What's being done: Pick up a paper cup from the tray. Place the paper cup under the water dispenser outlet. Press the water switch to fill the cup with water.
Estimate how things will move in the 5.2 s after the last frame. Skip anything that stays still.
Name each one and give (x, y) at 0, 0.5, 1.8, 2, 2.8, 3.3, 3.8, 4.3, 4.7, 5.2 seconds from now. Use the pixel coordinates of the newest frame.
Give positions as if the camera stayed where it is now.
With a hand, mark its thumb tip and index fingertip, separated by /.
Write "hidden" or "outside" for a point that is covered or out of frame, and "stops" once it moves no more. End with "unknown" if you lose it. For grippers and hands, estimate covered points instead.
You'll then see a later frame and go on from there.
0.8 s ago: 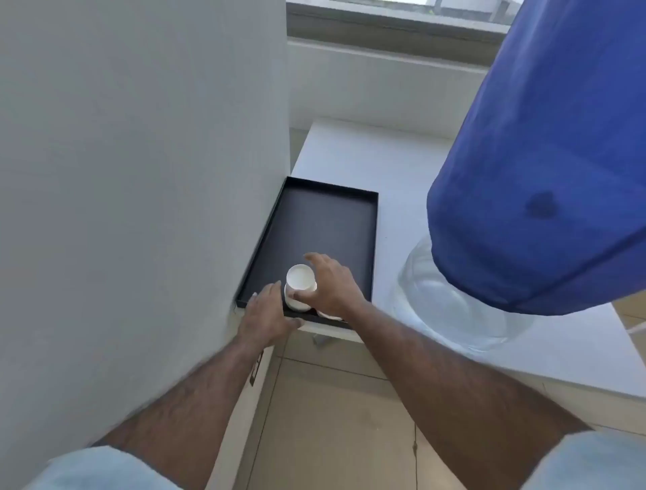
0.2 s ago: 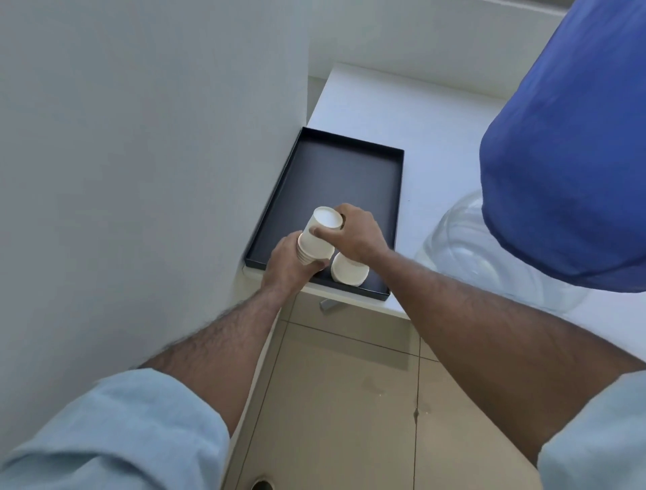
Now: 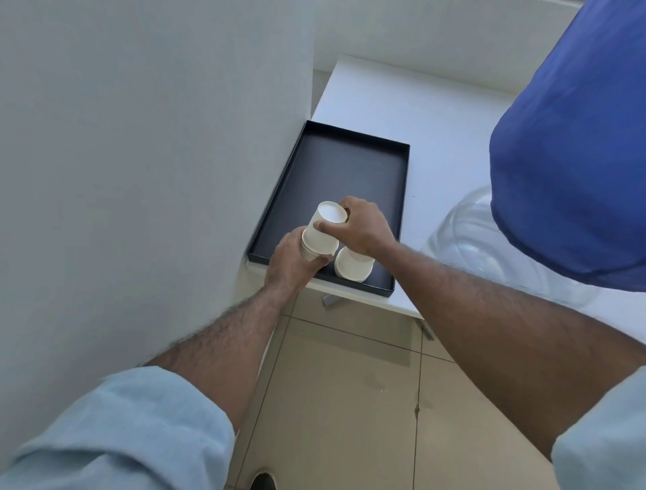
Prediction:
white paper cup: (325, 225) (324, 227) (416, 320) (428, 371) (473, 367) (469, 358) (474, 360) (469, 360) (466, 360) (463, 361)
left hand: (336, 256)/(315, 234) (336, 254)/(316, 234) (328, 328)/(321, 318) (391, 346)/(400, 366) (498, 378)/(494, 341) (501, 342)/(493, 347) (503, 344)/(508, 344) stops
right hand: (316, 222)/(335, 215) (312, 228)/(322, 197) (418, 328)/(433, 320) (427, 389)/(440, 362) (453, 375)/(472, 354) (449, 369)/(466, 343) (456, 373)/(474, 344) (450, 373)/(472, 347) stops

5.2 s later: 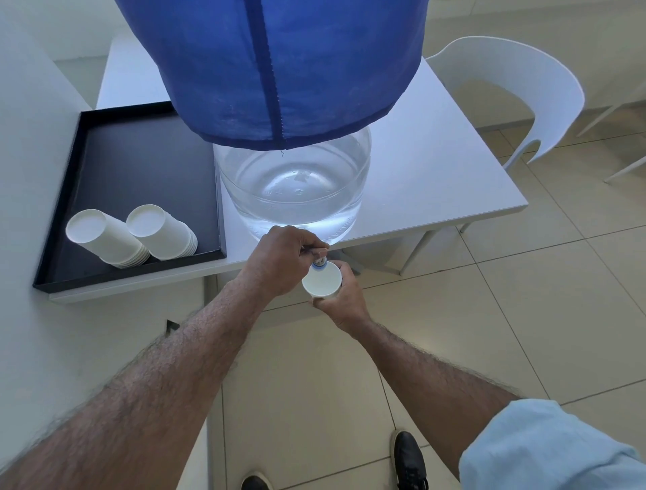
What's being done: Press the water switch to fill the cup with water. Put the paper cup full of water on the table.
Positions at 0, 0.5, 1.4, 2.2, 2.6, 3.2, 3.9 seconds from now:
white paper cup: (322, 281) (324, 280) (327, 277) (330, 276) (335, 278) (391, 267) (402, 193)
left hand: (316, 248)/(327, 246) (316, 251)/(327, 247) (320, 254)/(327, 251) (325, 264)/(330, 258) (319, 283)/(325, 271) (294, 288)/(285, 267) (276, 282)/(270, 257)
right hand: (312, 301)/(323, 266) (313, 299)/(325, 265) (315, 297)/(327, 262) (316, 295)/(328, 261) (315, 296)/(329, 265) (372, 284)/(396, 255) (381, 209)/(408, 183)

